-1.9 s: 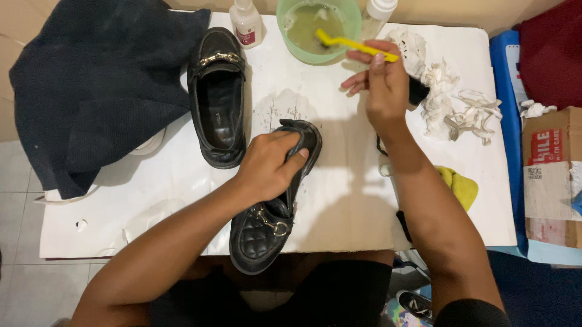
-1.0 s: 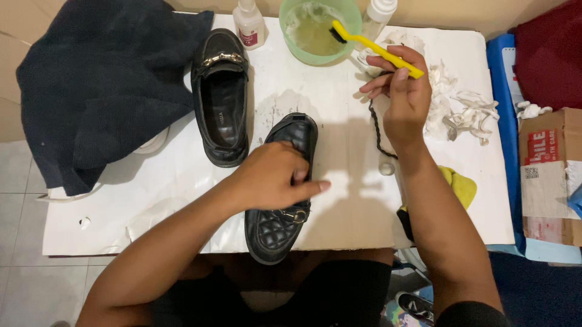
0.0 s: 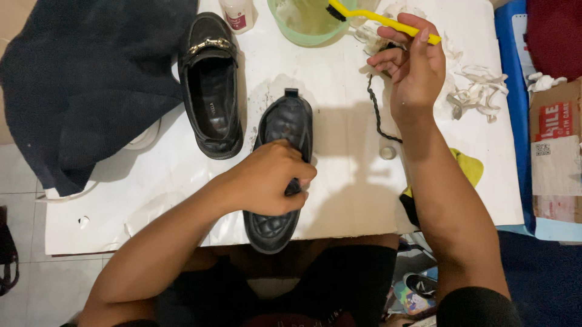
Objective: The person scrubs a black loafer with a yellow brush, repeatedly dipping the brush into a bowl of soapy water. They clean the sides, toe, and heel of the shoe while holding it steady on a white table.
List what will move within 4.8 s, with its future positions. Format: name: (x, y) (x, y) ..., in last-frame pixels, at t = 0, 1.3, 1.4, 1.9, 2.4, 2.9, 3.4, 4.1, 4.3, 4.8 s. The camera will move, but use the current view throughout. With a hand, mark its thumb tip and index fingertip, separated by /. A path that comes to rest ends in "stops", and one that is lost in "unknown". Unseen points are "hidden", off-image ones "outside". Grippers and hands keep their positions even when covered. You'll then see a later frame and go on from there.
black quilted loafer: (279, 174) (292, 154) (293, 154) (291, 144) (293, 144) stops
yellow long-handled brush: (385, 21) (406, 15) (407, 17) (408, 30) (349, 115) (349, 104) (342, 90) (339, 93) (331, 116) (330, 128)
left hand: (301, 194)/(296, 192) (314, 174)/(301, 171) (314, 172)/(295, 169) (307, 157)/(284, 155) (304, 158)/(283, 154) (307, 159)/(314, 141) (310, 159)/(306, 144) stops
right hand: (426, 31)/(402, 19) (447, 31)/(420, 16) (454, 31)/(423, 19) (446, 28)/(427, 26) (350, 92)/(348, 105) (356, 75)/(348, 94) (351, 61)/(345, 82) (348, 67)/(336, 80) (333, 92)/(327, 103) (329, 107)/(325, 113)

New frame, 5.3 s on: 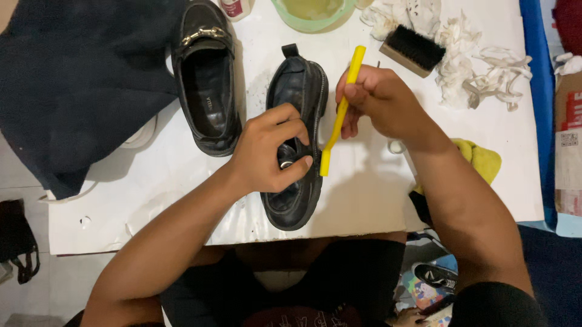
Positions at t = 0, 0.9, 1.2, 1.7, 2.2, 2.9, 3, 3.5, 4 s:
yellow long-handled brush: (343, 111) (340, 90) (336, 104) (334, 106) (331, 120) (348, 90) (344, 90) (343, 100) (376, 80)
left hand: (309, 158)/(304, 146) (319, 159)/(309, 149) (318, 162)/(308, 150) (318, 159)/(313, 150) (317, 165)/(315, 153) (313, 162)/(311, 150) (312, 161)/(311, 149) (319, 161)/(314, 153) (310, 148)/(310, 141)
right hand: (343, 89)/(340, 101) (344, 62)/(336, 77) (339, 77)/(333, 88) (334, 81)/(330, 92) (328, 97)/(327, 110) (354, 63)/(348, 81) (349, 63)/(345, 80) (345, 77)/(342, 89) (377, 53)/(376, 69)

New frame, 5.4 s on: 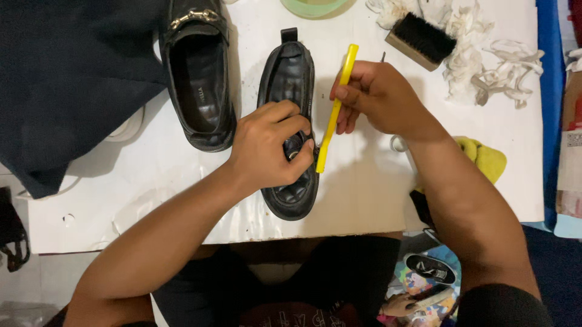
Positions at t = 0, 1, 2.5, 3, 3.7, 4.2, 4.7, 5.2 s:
yellow long-handled brush: (336, 108) (331, 132) (324, 130) (328, 122) (332, 104) (324, 105) (324, 99) (356, 77)
right hand: (333, 92)/(331, 99) (332, 120)/(328, 124) (324, 116)/(321, 119) (336, 109)/(326, 113) (332, 82)/(327, 91) (327, 88)/(318, 90) (322, 79)/(320, 90) (359, 50)/(355, 68)

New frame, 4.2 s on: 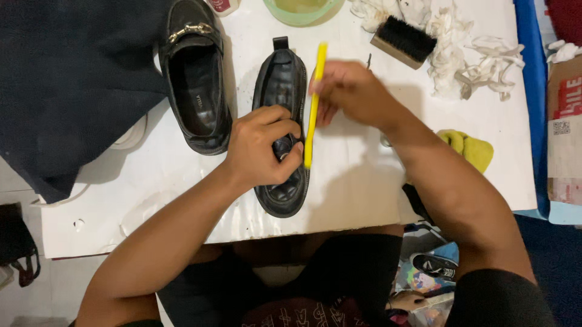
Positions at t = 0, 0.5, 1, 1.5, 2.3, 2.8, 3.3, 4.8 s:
black quilted loafer: (280, 133) (281, 135) (281, 134) (279, 128) (292, 130) (292, 132) (301, 122) (276, 148)
yellow long-handled brush: (315, 105) (313, 99) (341, 77) (381, 60) (387, 48) (393, 9) outside (333, 6)
left hand: (302, 141)/(297, 139) (298, 146)/(299, 140) (295, 144)/(297, 139) (281, 138)/(289, 133) (313, 163)/(311, 120) (309, 176)/(290, 153) (320, 160)/(308, 138) (314, 162)/(310, 117)
right hand: (316, 89)/(308, 92) (310, 81)/(309, 92) (342, 53)/(340, 69) (395, 24)/(387, 42) (413, 19)/(406, 10) (420, 2)/(424, 8) outside (359, 11)/(343, 2)

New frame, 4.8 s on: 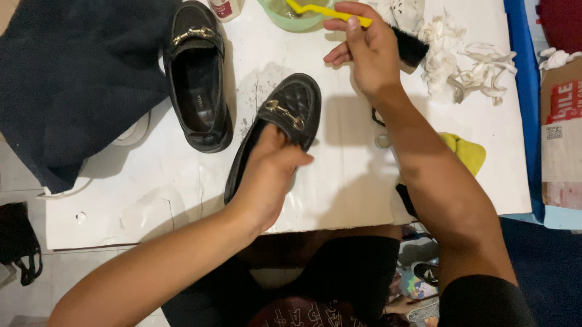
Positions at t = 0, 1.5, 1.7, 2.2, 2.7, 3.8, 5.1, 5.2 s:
yellow long-handled brush: (328, 13) (359, 11) (370, 9) (400, 2) (354, 80) (341, 70) (328, 92) (335, 75)
left hand: (307, 159)/(305, 117) (306, 146)/(309, 129) (301, 147)/(310, 130) (294, 139)/(294, 121) (295, 145)/(296, 129) (293, 137)/(295, 129) stops
right hand: (352, 17)/(338, 9) (387, 19)/(366, 12) (390, 20)/(373, 10) (440, 2)/(430, 6) (361, 50)/(355, 66) (348, 45)/(344, 57) (328, 69)/(326, 82) (338, 50)/(333, 63)

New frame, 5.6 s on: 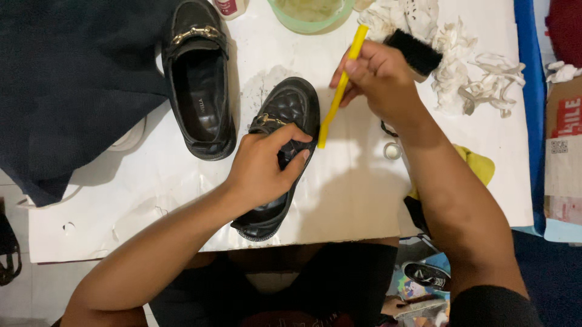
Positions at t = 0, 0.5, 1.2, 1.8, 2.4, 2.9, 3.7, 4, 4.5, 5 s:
black quilted loafer: (276, 159) (277, 157) (278, 158) (278, 157) (278, 157) (284, 183) stops
yellow long-handled brush: (343, 86) (349, 78) (342, 97) (373, 65) (372, 68) (368, 73) (348, 95) (353, 88) (363, 78) (365, 79)
left hand: (305, 153)/(307, 143) (304, 152)/(308, 142) (303, 152)/(308, 142) (304, 151)/(307, 141) (305, 152)/(308, 143) (316, 182)/(318, 179) stops
right hand: (345, 62)/(338, 74) (355, 54)/(345, 62) (344, 76)/(342, 85) (392, 32)/(382, 46) (386, 38)/(390, 28) (379, 39)/(378, 34) (344, 76)/(352, 63) (351, 66)/(361, 52) (368, 52)/(375, 43) (372, 52)/(380, 44)

